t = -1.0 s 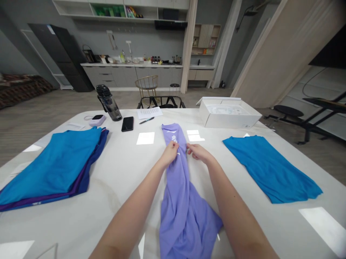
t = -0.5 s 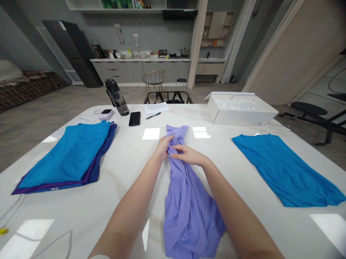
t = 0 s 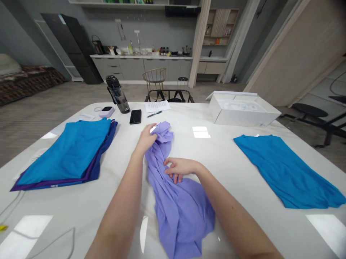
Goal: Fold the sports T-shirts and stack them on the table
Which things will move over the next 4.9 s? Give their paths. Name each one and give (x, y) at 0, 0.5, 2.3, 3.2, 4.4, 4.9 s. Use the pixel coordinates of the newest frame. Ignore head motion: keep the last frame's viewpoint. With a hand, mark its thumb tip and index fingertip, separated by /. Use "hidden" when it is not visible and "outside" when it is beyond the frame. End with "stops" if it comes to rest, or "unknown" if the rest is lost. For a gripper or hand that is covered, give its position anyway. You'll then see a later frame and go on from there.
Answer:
lavender printed sports T-shirt: (174, 187) (174, 187) (181, 172) (181, 165) (181, 159) (181, 164)
left hand: (155, 137)/(156, 124) (173, 135)/(173, 134) (146, 141)/(143, 135) (162, 132)/(156, 127) (176, 144)/(178, 142) (192, 194)/(203, 178)
right hand: (164, 173)/(163, 167) (179, 145)/(182, 148) (242, 154)/(242, 153) (189, 133)/(192, 127) (188, 170)/(190, 167) (202, 190)/(204, 190)

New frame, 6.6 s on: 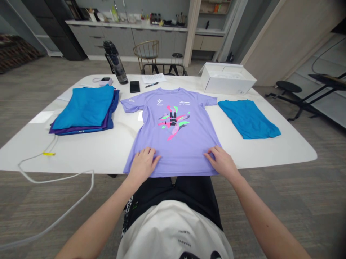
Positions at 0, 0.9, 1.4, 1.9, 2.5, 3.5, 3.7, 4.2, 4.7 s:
left hand: (160, 157)/(156, 156) (156, 130)/(150, 121) (167, 109)/(164, 105) (166, 103)/(163, 99) (166, 101)/(161, 98) (162, 97)/(158, 94) (162, 97)/(158, 95) (185, 87)/(186, 86) (186, 90)/(187, 90)
right hand: (207, 153)/(209, 155) (192, 131)/(195, 123) (183, 111)/(186, 106) (190, 100)/(194, 98) (200, 101)/(203, 101) (194, 95)/(198, 93) (195, 94)/(198, 93) (214, 95)/(217, 96) (213, 94)/(214, 97)

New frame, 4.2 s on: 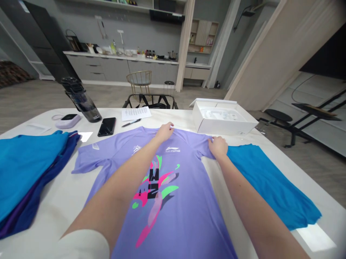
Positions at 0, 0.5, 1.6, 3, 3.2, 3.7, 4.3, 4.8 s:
lavender printed sports T-shirt: (159, 189) (158, 185) (153, 188) (146, 198) (145, 200) (137, 217) (142, 220) (129, 231)
left hand: (172, 129)/(173, 126) (174, 130)/(175, 129) (155, 141)/(154, 139) (145, 149)/(145, 141) (145, 149)/(145, 141) (144, 168)/(156, 159) (168, 170)/(175, 171) (138, 200)/(150, 195)
right hand: (210, 139)/(213, 138) (208, 137)/(209, 140) (171, 127)/(171, 128) (157, 159)/(159, 152) (166, 180)/(168, 173) (188, 219)/(196, 220) outside outside

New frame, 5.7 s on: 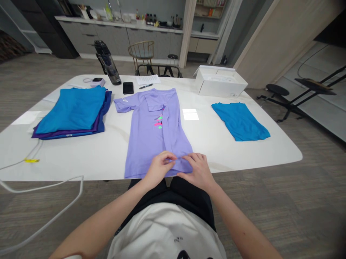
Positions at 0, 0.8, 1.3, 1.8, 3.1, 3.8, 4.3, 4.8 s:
lavender printed sports T-shirt: (157, 129) (157, 132) (158, 132) (161, 138) (159, 131) (161, 133) (157, 126) (163, 120)
left hand: (174, 162)/(177, 160) (170, 175)/(175, 175) (174, 151)/(176, 150) (155, 107)/(154, 103) (144, 96)/(143, 94) (123, 101)/(120, 102) (125, 90)/(125, 95) (161, 82)/(162, 81)
right hand: (178, 172)/(181, 159) (194, 175)/(190, 169) (183, 148)/(183, 149) (171, 112)/(171, 109) (171, 115)/(171, 109) (163, 99)/(162, 98) (139, 93)/(137, 93) unknown

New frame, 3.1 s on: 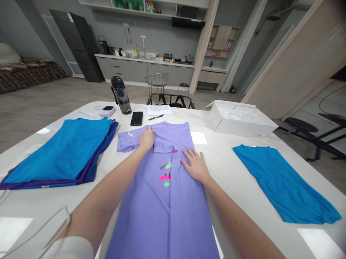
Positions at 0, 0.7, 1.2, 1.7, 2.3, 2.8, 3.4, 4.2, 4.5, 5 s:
lavender printed sports T-shirt: (165, 180) (167, 179) (163, 174) (172, 171) (173, 177) (173, 178) (171, 177) (171, 180) (172, 184) (172, 192)
left hand: (153, 132)/(152, 129) (128, 136)/(125, 136) (130, 129)/(130, 132) (174, 121)/(174, 119) (174, 141)/(174, 143) (180, 150)/(180, 142) (166, 141)/(161, 135) (172, 145)/(171, 138) (170, 145)/(171, 143) (155, 181)/(149, 173)
right hand: (182, 160)/(183, 150) (173, 137)/(173, 135) (147, 126)/(145, 126) unknown

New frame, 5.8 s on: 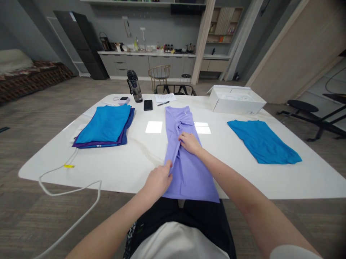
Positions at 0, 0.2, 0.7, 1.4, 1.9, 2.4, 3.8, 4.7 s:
lavender printed sports T-shirt: (185, 151) (186, 150) (187, 148) (186, 150) (187, 150) (185, 142) (182, 126) (181, 123)
left hand: (169, 174)/(170, 168) (185, 184)/(190, 176) (175, 179)/(185, 180) (173, 196)/(178, 196) (178, 182)/(181, 183) (175, 154)/(175, 155) (172, 114)/(171, 116) (168, 104)/(167, 102)
right hand: (181, 141)/(178, 141) (184, 147)/(179, 144) (191, 157)/(185, 157) (185, 172)/(184, 166) (213, 178)/(209, 182) (206, 164)/(205, 166) (192, 113)/(193, 116) (190, 105)/(189, 107)

